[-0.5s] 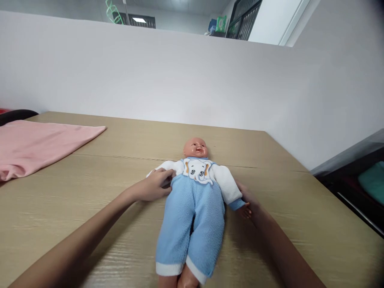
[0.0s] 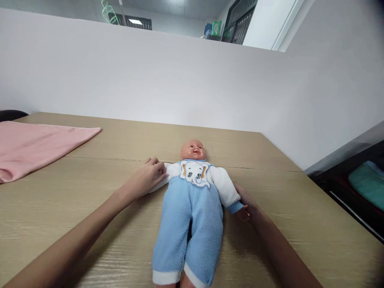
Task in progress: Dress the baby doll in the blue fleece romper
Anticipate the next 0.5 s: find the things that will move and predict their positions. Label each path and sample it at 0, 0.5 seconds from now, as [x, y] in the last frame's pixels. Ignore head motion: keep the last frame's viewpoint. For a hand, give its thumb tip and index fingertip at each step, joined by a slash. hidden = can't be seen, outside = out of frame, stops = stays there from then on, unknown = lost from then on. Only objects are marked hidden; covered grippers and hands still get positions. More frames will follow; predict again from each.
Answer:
left hand: [168, 175]/[163, 175] [177, 179]/[178, 177]

